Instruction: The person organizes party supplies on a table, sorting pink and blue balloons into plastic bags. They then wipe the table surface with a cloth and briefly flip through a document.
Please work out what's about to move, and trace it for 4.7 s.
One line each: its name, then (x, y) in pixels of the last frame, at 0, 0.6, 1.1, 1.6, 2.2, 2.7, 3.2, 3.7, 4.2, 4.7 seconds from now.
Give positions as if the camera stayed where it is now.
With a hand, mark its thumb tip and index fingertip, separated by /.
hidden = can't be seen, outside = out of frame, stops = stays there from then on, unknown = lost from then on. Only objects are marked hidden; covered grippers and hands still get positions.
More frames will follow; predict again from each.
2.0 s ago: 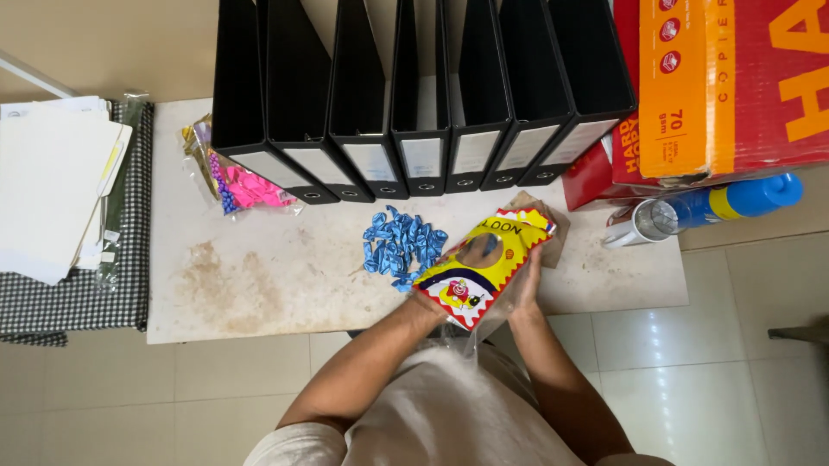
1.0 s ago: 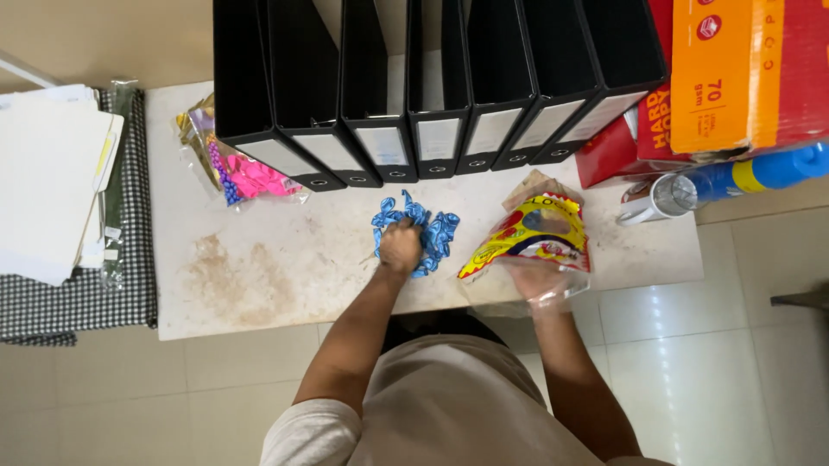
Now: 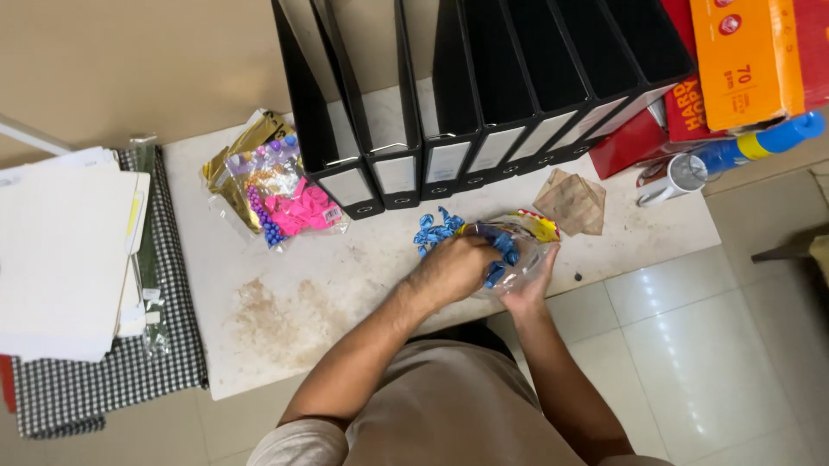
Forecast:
clear plastic balloon bag with yellow clown label: (514, 251) (542, 260) (603, 258) (569, 243) (529, 225) (541, 214) (549, 230) (556, 231) (539, 263) (509, 259)
bunch of blue balloons: (482, 246) (467, 240) (457, 246) (462, 246) (525, 241) (490, 238) (490, 238) (479, 238) (452, 245) (450, 247)
left hand: (483, 269)/(502, 260) (448, 209)/(459, 193) (470, 275)/(480, 263) (452, 255)/(457, 246) (516, 244)/(519, 228) (518, 233)/(534, 212) (532, 246)/(532, 226) (451, 249)/(445, 230) (420, 271)/(424, 261) (431, 268)/(439, 256)
right hand: (560, 243)/(518, 224) (571, 264)/(541, 242) (630, 262)/(588, 233) (610, 233)/(568, 221) (567, 201)/(524, 204) (575, 197)/(537, 199) (583, 206)/(540, 205) (594, 223)/(554, 212) (582, 260)/(541, 246) (555, 257)/(518, 242)

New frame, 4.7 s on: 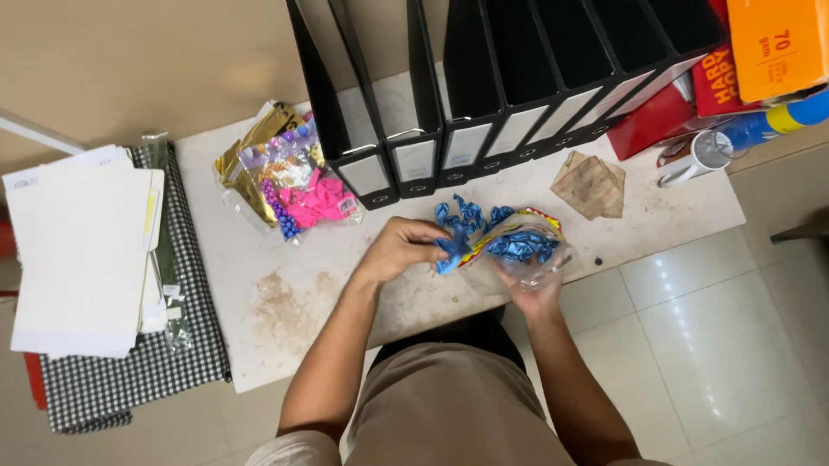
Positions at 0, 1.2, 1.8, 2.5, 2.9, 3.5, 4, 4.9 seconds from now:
clear plastic balloon bag with yellow clown label: (521, 246) (579, 224) (581, 207) (541, 197) (552, 210) (587, 241) (581, 241) (555, 229)
bunch of blue balloons: (464, 233) (462, 226) (471, 233) (575, 206) (590, 204) (470, 237) (470, 244) (584, 219)
left hand: (443, 255)/(451, 243) (435, 250)/(434, 243) (455, 249)/(456, 244) (556, 217)/(558, 208) (566, 227)/(585, 211) (424, 242)/(420, 232) (451, 239)/(456, 230) (563, 241)/(583, 226)
right hand: (569, 243)/(529, 228) (601, 223)/(572, 212) (612, 203)/(571, 200) (561, 188)/(527, 190) (563, 200)/(536, 200) (619, 231)/(578, 225) (613, 232)/(576, 224) (572, 219)/(542, 214)

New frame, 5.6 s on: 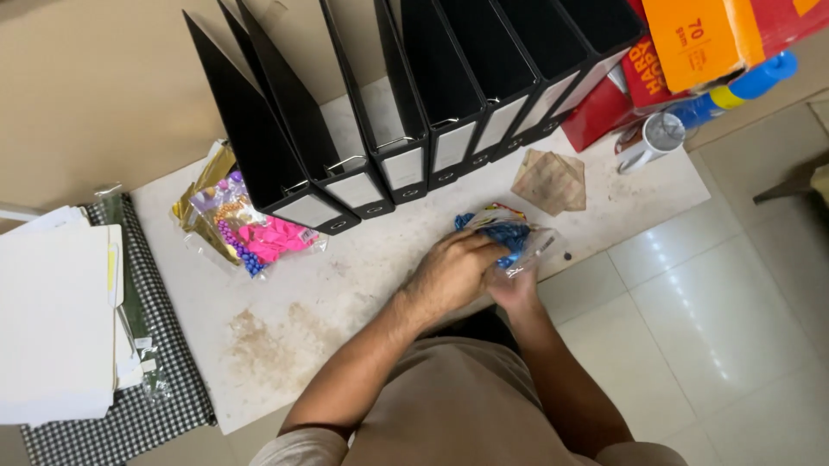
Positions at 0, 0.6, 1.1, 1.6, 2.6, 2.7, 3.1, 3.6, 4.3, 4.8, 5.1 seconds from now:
clear plastic balloon bag with yellow clown label: (510, 241) (567, 245) (578, 227) (544, 209) (528, 210) (508, 211) (464, 228) (403, 238) (402, 240) (443, 258) (452, 287)
bunch of blue balloons: (503, 237) (472, 242) (456, 244) (499, 245) (510, 234) (493, 235) (460, 254) (397, 277) (395, 271) (440, 303) (437, 308)
left hand: (491, 267)/(505, 253) (466, 250)/(469, 227) (448, 257)/(454, 249) (497, 257)/(495, 244) (487, 245)/(484, 230) (469, 247)/(467, 239) (414, 271)/(416, 271) (343, 296)/(344, 262) (334, 301)/(335, 290) (388, 322)/(394, 317) (379, 315)/(380, 303)
right hand: (521, 235)/(495, 227) (597, 243)/(566, 227) (607, 216)/(574, 208) (567, 186)/(529, 190) (540, 213)/(497, 228) (531, 219)/(501, 226) (510, 222)/(501, 217) (460, 251)/(452, 244) (469, 247)/(465, 243) (488, 276)/(478, 252) (492, 285)/(485, 261)

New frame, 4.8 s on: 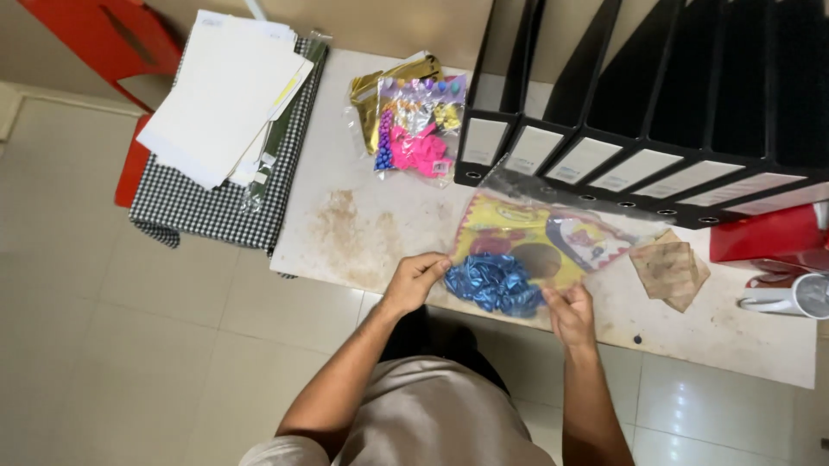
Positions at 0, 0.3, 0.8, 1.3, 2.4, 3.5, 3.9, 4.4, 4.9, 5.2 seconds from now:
clear plastic balloon bag with yellow clown label: (525, 249) (508, 273) (458, 248) (444, 175) (443, 190) (456, 75) stops
bunch of blue balloons: (494, 283) (485, 287) (452, 278) (443, 206) hidden hidden hidden hidden hidden hidden
plastic bag of pink balloons: (417, 131) (417, 131) (427, 136) (374, 102) (421, 203) (429, 127) (429, 135) (423, 120) stops
gold foil balloon packet: (378, 93) (378, 93) (378, 93) (378, 93) (422, 108) (408, 100) (408, 92) (389, 76) stops
left hand: (446, 265)/(450, 267) (438, 258)/(442, 251) (413, 167)/(398, 144) (389, 178)/(385, 168) (437, 124)/(446, 108) (443, 147)/(434, 102) (429, 149)/(425, 119) (365, 211)/(370, 208) (453, 265)/(461, 260) (622, 287)/(632, 269)
right hand: (546, 292)/(552, 267) (543, 302)/(552, 278) (493, 290)/(487, 288) (451, 240)/(443, 252) (452, 259)/(460, 249) (432, 219)/(432, 216) (423, 189)/(436, 181) (413, 253)/(411, 248) (465, 289)/(466, 285) (538, 341)/(536, 332)

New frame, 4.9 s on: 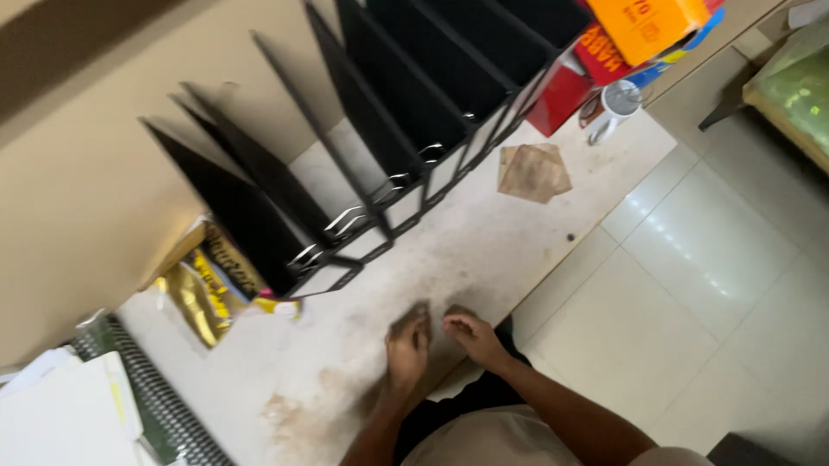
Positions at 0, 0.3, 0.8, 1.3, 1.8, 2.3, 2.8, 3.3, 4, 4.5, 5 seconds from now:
folded beige cloth: (534, 172) (534, 172) (514, 185) (427, 275) (318, 352) (289, 452) (282, 402) (248, 408) (450, 274) (509, 278) (284, 378)
left hand: (421, 329)/(421, 317) (535, 210)/(527, 191) (530, 189)/(509, 163) (450, 268)/(422, 247) (349, 329)/(315, 317) (324, 417)/(274, 419) (315, 373)/(271, 367) (274, 377)/(227, 383) (473, 270)/(434, 252) (484, 272)/(452, 246) (314, 353)/(268, 345)
right hand: (448, 329)/(443, 323) (530, 298)/(521, 292) (598, 280)/(586, 275) (483, 303)/(466, 262) (412, 370)/(384, 324) (407, 387)/(367, 344) (407, 398)/(367, 351) (399, 402)/(362, 353) (491, 314)/(481, 269) (481, 308)/(475, 268) (420, 365)/(406, 319)

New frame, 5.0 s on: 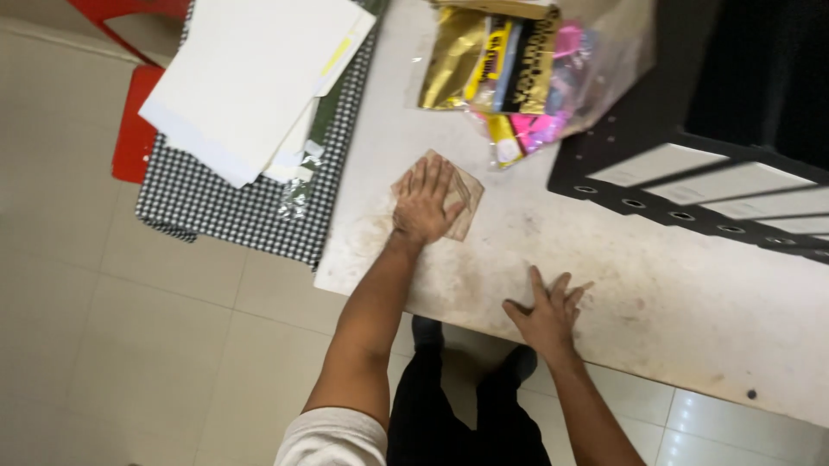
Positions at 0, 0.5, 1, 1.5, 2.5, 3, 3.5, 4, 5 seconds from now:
folded beige cloth: (439, 195) (381, 225) (542, 268) (754, 290) (821, 389) (776, 390) (535, 311) (406, 270) (436, 100)
left hand: (461, 206)/(447, 163) (405, 226)/(376, 191) (565, 282)/(551, 239) (775, 315)/(785, 266) (809, 418)/outside (768, 424)/(811, 391) (550, 337)/(561, 301) (428, 280)/(411, 243) (448, 114)/(436, 66)
right hand: (505, 306)/(533, 268) (500, 315)/(526, 267) (574, 325)/(600, 284) (724, 391)/(758, 374) (784, 447)/(818, 442) (738, 432)/(771, 422) (551, 340)/(569, 303) (463, 304)/(479, 271) (454, 232)/(464, 187)

